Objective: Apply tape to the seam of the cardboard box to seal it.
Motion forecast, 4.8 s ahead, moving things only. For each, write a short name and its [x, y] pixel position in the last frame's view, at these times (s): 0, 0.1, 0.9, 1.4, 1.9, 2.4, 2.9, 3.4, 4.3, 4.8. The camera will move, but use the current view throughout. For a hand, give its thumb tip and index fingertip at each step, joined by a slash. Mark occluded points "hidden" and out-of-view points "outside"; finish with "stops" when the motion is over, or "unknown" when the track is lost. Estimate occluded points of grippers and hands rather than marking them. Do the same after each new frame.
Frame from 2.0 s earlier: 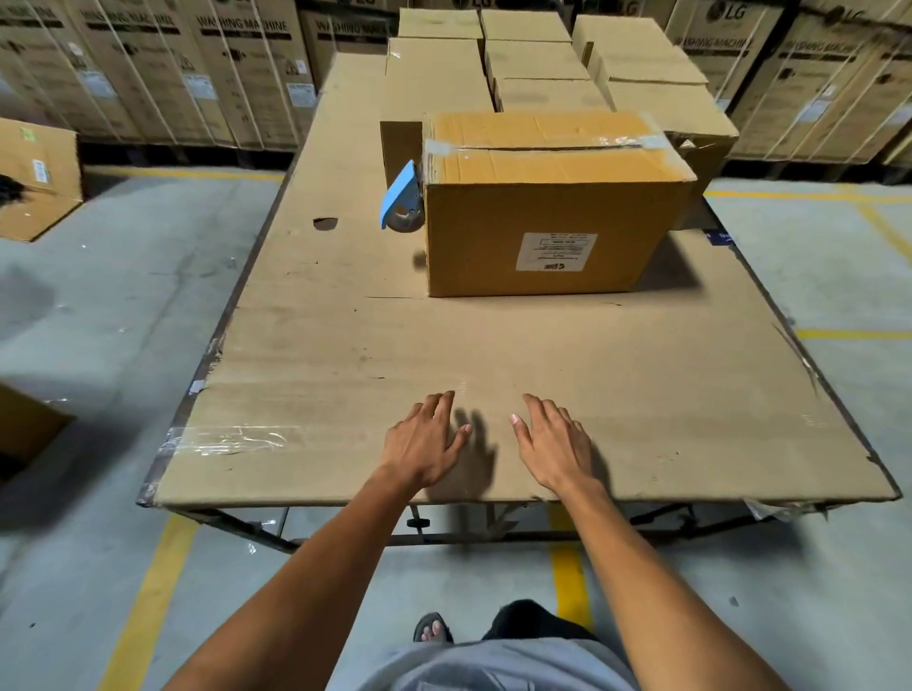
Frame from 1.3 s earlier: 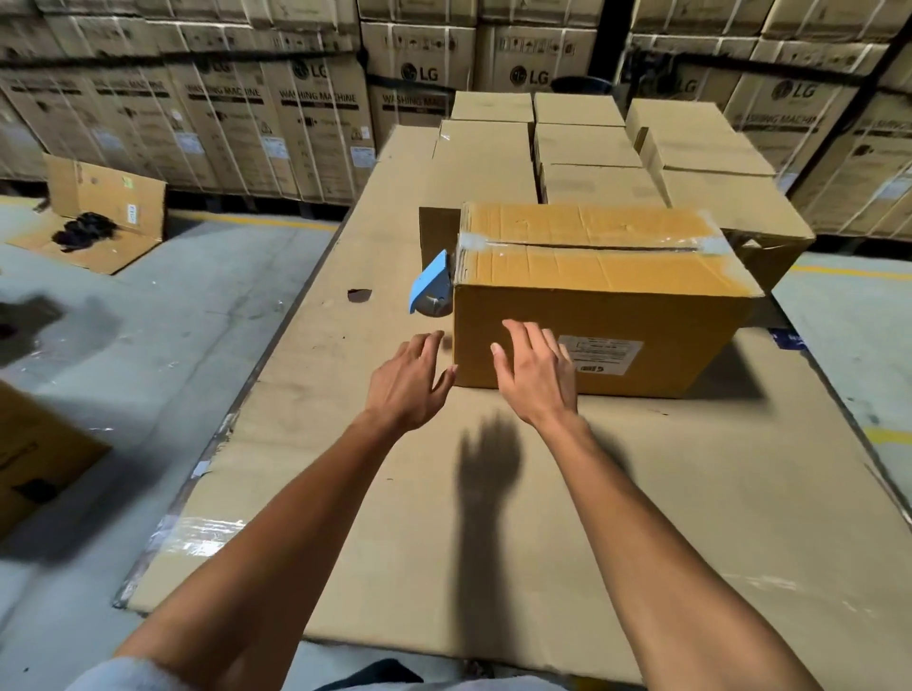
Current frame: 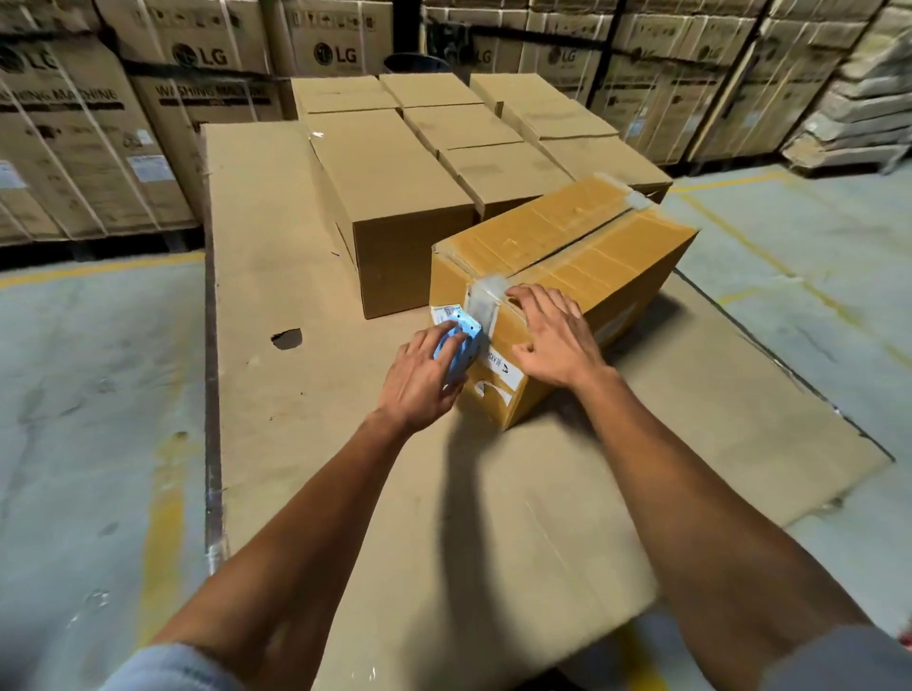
blue tape dispenser with clear tape roll: [456, 346] [457, 343] [465, 341] [462, 343] [458, 348] [458, 350] [461, 345] [460, 346] [454, 418] [442, 366]
left hand: [464, 379]/[458, 334] [465, 381]/[460, 335] [448, 373]/[471, 322] [451, 379]/[467, 324] [447, 385]/[466, 330] [452, 383]/[464, 331] [458, 380]/[470, 328] [456, 376]/[470, 328] [446, 434]/[467, 396] [434, 387]/[454, 349]
right hand: [518, 347]/[513, 294] [507, 334]/[509, 289] [474, 319]/[499, 262] [478, 323]/[483, 268] [471, 330]/[486, 262] [470, 329]/[483, 262] [474, 327]/[484, 262] [473, 329]/[483, 262] [477, 332]/[485, 264] [475, 339]/[497, 259]

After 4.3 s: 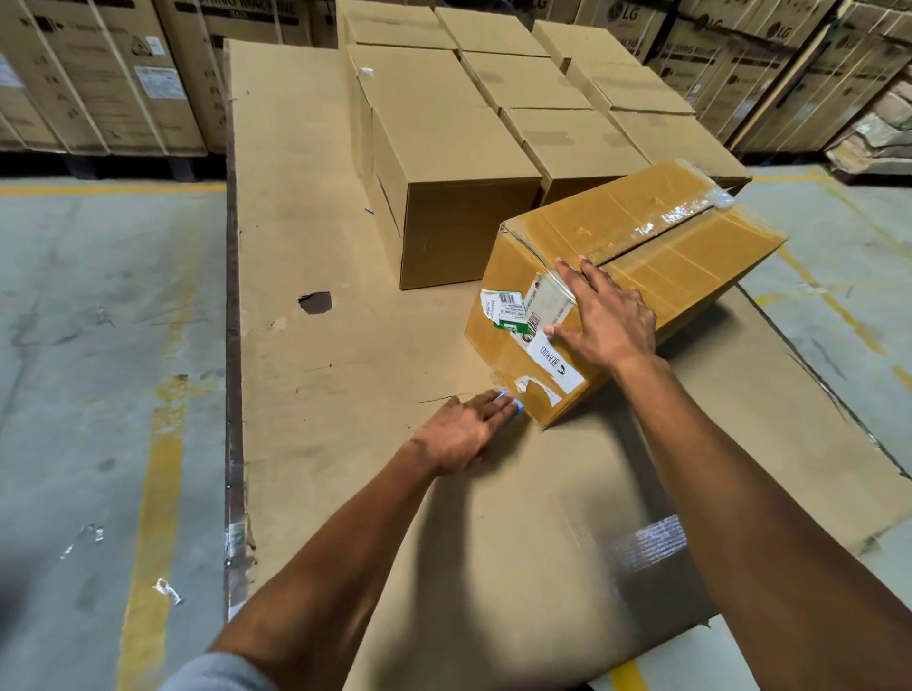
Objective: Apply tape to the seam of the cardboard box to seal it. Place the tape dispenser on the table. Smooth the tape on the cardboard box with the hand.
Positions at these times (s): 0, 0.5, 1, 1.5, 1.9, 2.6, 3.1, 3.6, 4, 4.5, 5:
blue tape dispenser with clear tape roll: [493, 413] [491, 358] [471, 360] [441, 389] [429, 388] [412, 411] [410, 412] [409, 418] [412, 418] [392, 417] [392, 417]
left hand: [488, 433]/[514, 394] [486, 384]/[514, 344] [476, 387]/[483, 334] [435, 372]/[447, 341] [450, 379]/[423, 340] [398, 441]/[415, 386] [397, 431]/[403, 379] [375, 428]/[400, 384] [401, 434]/[403, 386] [522, 353]/[508, 306] [595, 322]/[560, 283]
right hand: [543, 330]/[563, 254] [540, 337]/[579, 250] [503, 340]/[521, 282] [457, 371]/[442, 364] [441, 362]/[439, 366] [421, 386]/[430, 403] [437, 386]/[442, 409] [443, 419]/[441, 423] [456, 404]/[446, 410] [538, 282]/[520, 273] [589, 301]/[569, 265]

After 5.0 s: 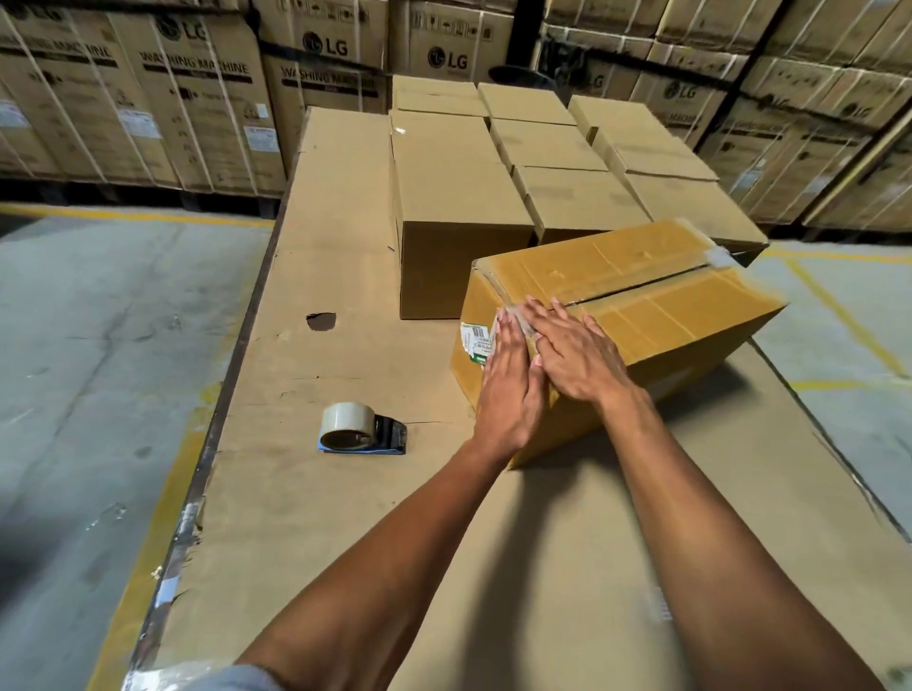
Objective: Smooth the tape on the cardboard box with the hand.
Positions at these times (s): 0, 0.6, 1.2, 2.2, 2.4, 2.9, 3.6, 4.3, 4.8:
left hand: [536, 355]/[511, 316] [527, 347]/[503, 316] [506, 300]/[469, 315] [502, 315]/[479, 314] [497, 324]/[479, 316] [527, 337]/[502, 314] [531, 358]/[501, 335] [526, 357]/[502, 338] [519, 350]/[498, 329]
right hand: [537, 336]/[526, 301] [537, 338]/[520, 299] [517, 301]/[565, 276] [526, 302]/[550, 277] [538, 302]/[550, 276] [533, 332]/[518, 305] [542, 327]/[534, 307] [542, 335]/[543, 306] [534, 338]/[538, 298]

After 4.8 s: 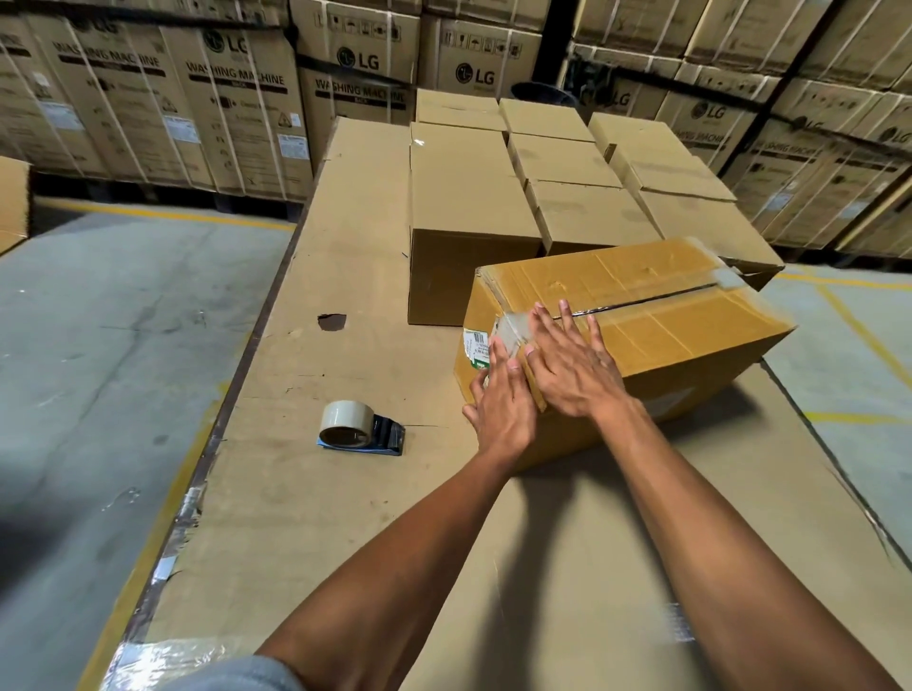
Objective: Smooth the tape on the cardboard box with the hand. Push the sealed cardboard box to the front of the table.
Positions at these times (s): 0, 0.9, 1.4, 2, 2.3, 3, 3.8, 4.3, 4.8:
blue tape dispenser with clear tape roll: [359, 429] [359, 429] [359, 429] [359, 429] [359, 429] [359, 429] [378, 431] stops
left hand: [513, 357]/[495, 336] [517, 347]/[504, 319] [525, 361]/[512, 330] [508, 349]/[500, 322] [499, 350]/[485, 329] [517, 367]/[502, 341] [378, 434]/[370, 389] [361, 448]/[373, 394] [376, 426]/[373, 402]
right hand: [529, 347]/[537, 308] [536, 352]/[523, 315] [539, 351]/[527, 324] [530, 355]/[524, 311] [530, 354]/[535, 305] [539, 350]/[536, 330] [423, 426]/[424, 411] [391, 426]/[398, 433] [403, 429]/[402, 430]

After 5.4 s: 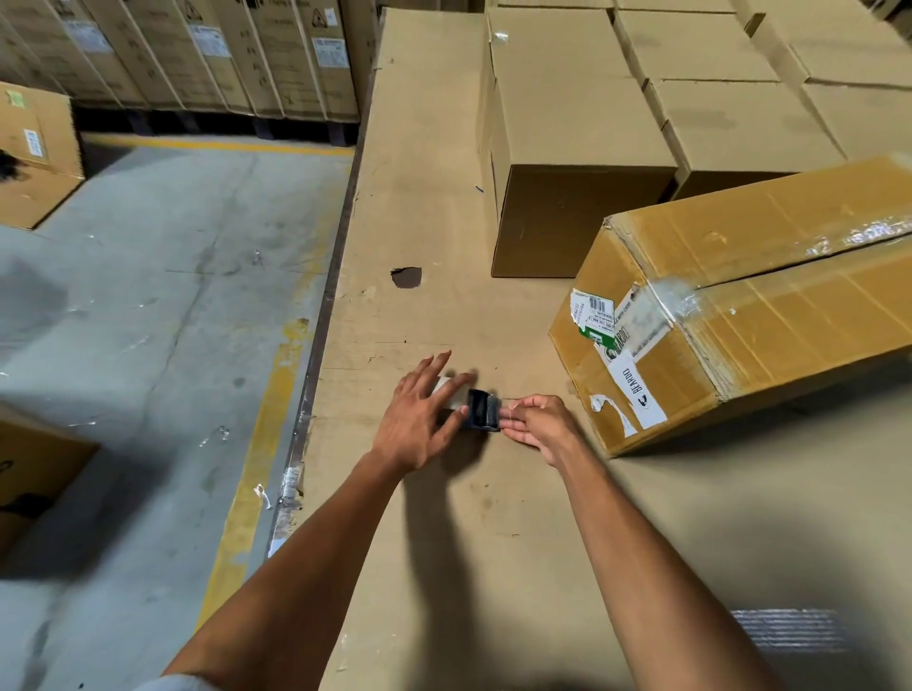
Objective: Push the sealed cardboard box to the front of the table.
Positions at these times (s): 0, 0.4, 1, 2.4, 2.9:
orange-brown cardboard box with labels: [744, 299] [744, 299] [744, 299] [710, 289] [678, 270]
blue tape dispenser with clear tape roll: [472, 409] [476, 412] [470, 403] [505, 424] [505, 424]
left hand: [463, 406]/[466, 371] [464, 411]/[470, 375] [466, 392]/[471, 356] [760, 367]/[790, 315] [691, 330]/[742, 258]
right hand: [511, 414]/[509, 410] [520, 419]/[512, 417] [520, 388]/[510, 385] [828, 355]/[882, 287] [823, 316]/[839, 261]

